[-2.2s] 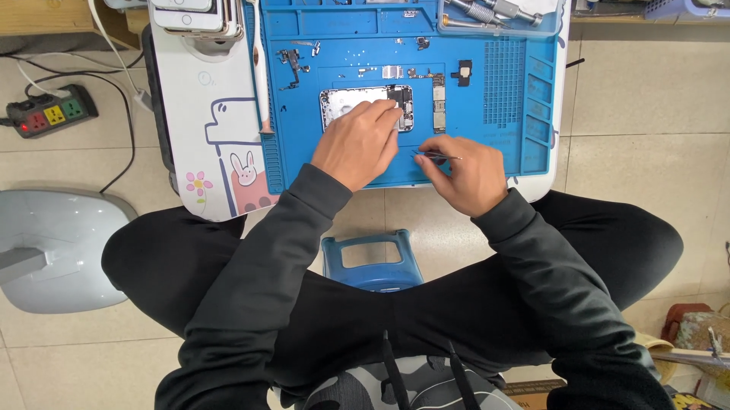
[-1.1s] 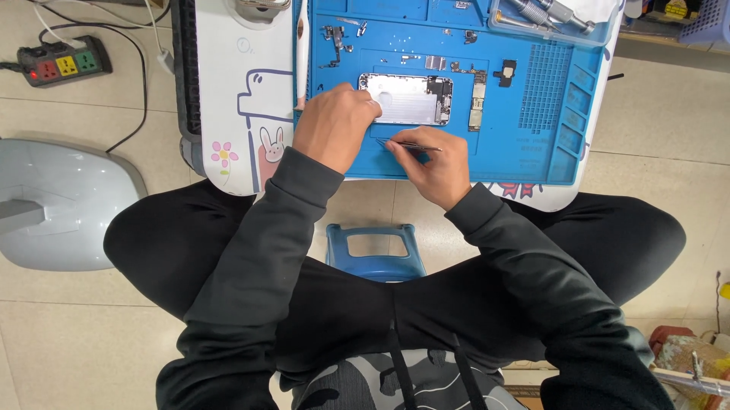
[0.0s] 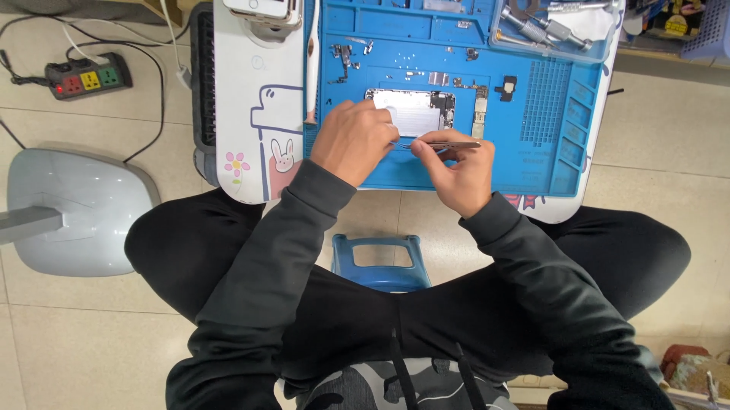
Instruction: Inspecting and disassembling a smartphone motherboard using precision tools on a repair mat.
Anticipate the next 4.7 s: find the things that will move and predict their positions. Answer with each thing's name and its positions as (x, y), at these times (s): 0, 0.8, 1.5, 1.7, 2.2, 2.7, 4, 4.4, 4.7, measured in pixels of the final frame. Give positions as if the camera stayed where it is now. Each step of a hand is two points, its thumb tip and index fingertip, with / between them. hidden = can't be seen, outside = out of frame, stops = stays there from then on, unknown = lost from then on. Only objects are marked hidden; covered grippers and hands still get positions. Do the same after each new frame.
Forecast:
curved metal tweezers: (448, 145) (540, 129) (524, 167) (520, 164) stops
left hand: (398, 138)/(388, 139) (452, 128)/(457, 124) (460, 131)/(466, 126) stops
right hand: (418, 143)/(416, 142) (500, 121)/(509, 112) (488, 144)/(483, 144) stops

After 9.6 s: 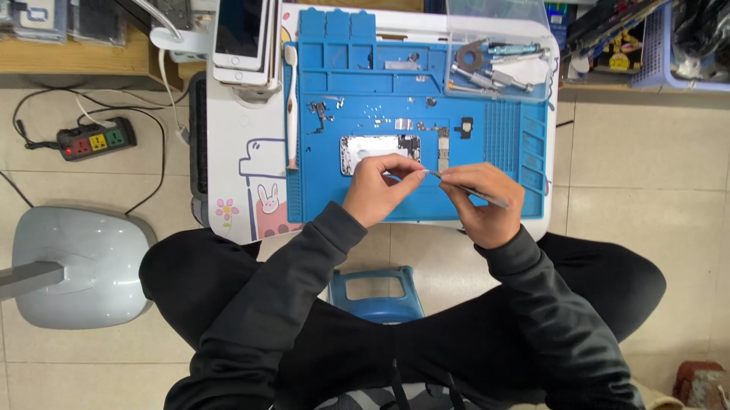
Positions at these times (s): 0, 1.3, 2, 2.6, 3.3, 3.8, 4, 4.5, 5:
curved metal tweezers: (473, 191) (462, 185) (444, 169) (438, 168) (438, 166) (436, 166) (436, 167) (437, 164) (490, 162)
left hand: (422, 173)/(425, 167) (417, 171)/(421, 165) (387, 176)/(401, 167) (389, 172)/(404, 167) (387, 173)/(403, 168) (385, 173)/(405, 162) (385, 173)/(405, 161) (389, 173)/(406, 164) (387, 172)/(401, 167)
right hand: (443, 176)/(437, 178) (438, 176)/(434, 177) (428, 171)/(425, 169) (426, 172)/(423, 169) (425, 172)/(422, 166) (422, 170)/(421, 168) (423, 170)/(422, 167) (426, 169)/(424, 166) (474, 152)/(480, 132)

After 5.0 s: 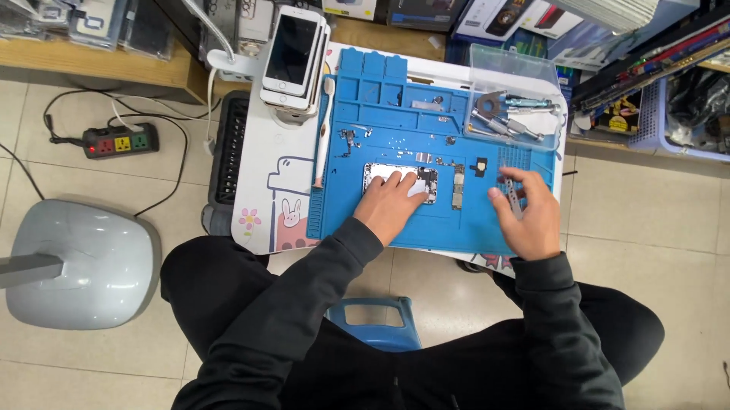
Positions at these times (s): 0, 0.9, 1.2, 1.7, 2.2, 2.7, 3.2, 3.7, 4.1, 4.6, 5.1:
silver precision screwdriver: (524, 129) (524, 129) (520, 127) (569, 145) (526, 197) (484, 204) (464, 211) (467, 205) stops
right hand: (494, 189)/(500, 172) (530, 172)/(527, 166) (530, 132)/(528, 125) (553, 140)/(558, 135) (511, 203)/(513, 197) (471, 202)/(468, 201) (450, 208)/(450, 204) (451, 206)/(453, 201) (450, 204)/(450, 199) stops

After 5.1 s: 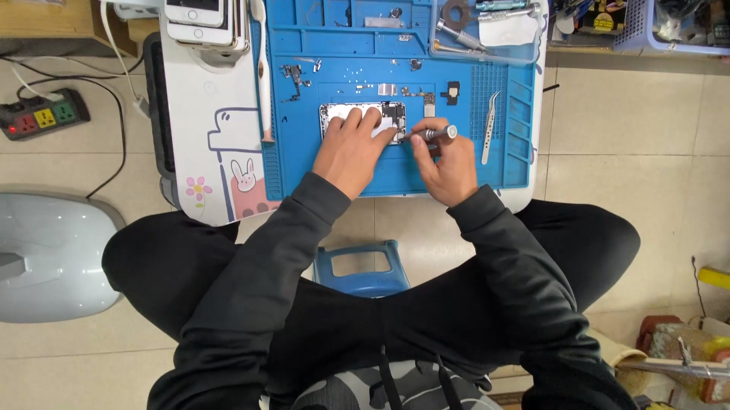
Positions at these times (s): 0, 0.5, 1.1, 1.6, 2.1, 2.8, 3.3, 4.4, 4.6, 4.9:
silver precision screwdriver: (435, 134) (427, 139) (442, 127) (453, 120) (469, 108) (440, 52) stops
left hand: (373, 143)/(389, 135) (374, 142)/(390, 134) (381, 140)/(388, 125) (402, 134)/(407, 128) (372, 122)/(375, 112) (384, 142)/(382, 133) stops
right hand: (418, 136)/(418, 132) (410, 141)/(410, 135) (425, 129)/(422, 126) (447, 118)/(435, 117) (461, 104)/(451, 102) (421, 57)/(423, 52) (420, 58)/(420, 54) stops

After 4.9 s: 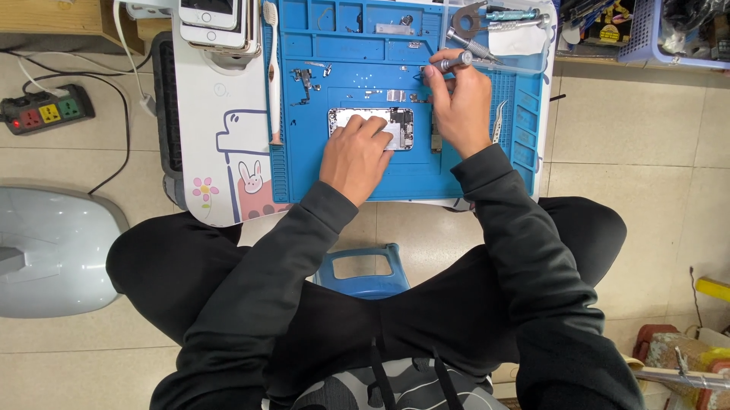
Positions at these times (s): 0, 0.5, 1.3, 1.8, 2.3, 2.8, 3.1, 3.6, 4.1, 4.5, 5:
silver precision screwdriver: (449, 64) (471, 91) (436, 140) (432, 141) (423, 146) (416, 134) (409, 131) (410, 125) stops
left hand: (390, 150)/(389, 136) (384, 154)/(392, 133) (378, 144)/(400, 140) (380, 145)/(400, 141) (381, 144)/(399, 141) (377, 150)/(399, 141) (375, 154)/(393, 145) (377, 155)/(395, 145) stops
right hand: (431, 67)/(431, 65) (451, 91)/(451, 87) (418, 145)/(421, 138) (416, 146)/(417, 137) (407, 148)/(411, 140) (409, 137)/(414, 129) (407, 134)/(409, 130) (407, 135)/(411, 128) (408, 133)/(408, 123) (410, 131)/(411, 121) (407, 129)/(405, 117)

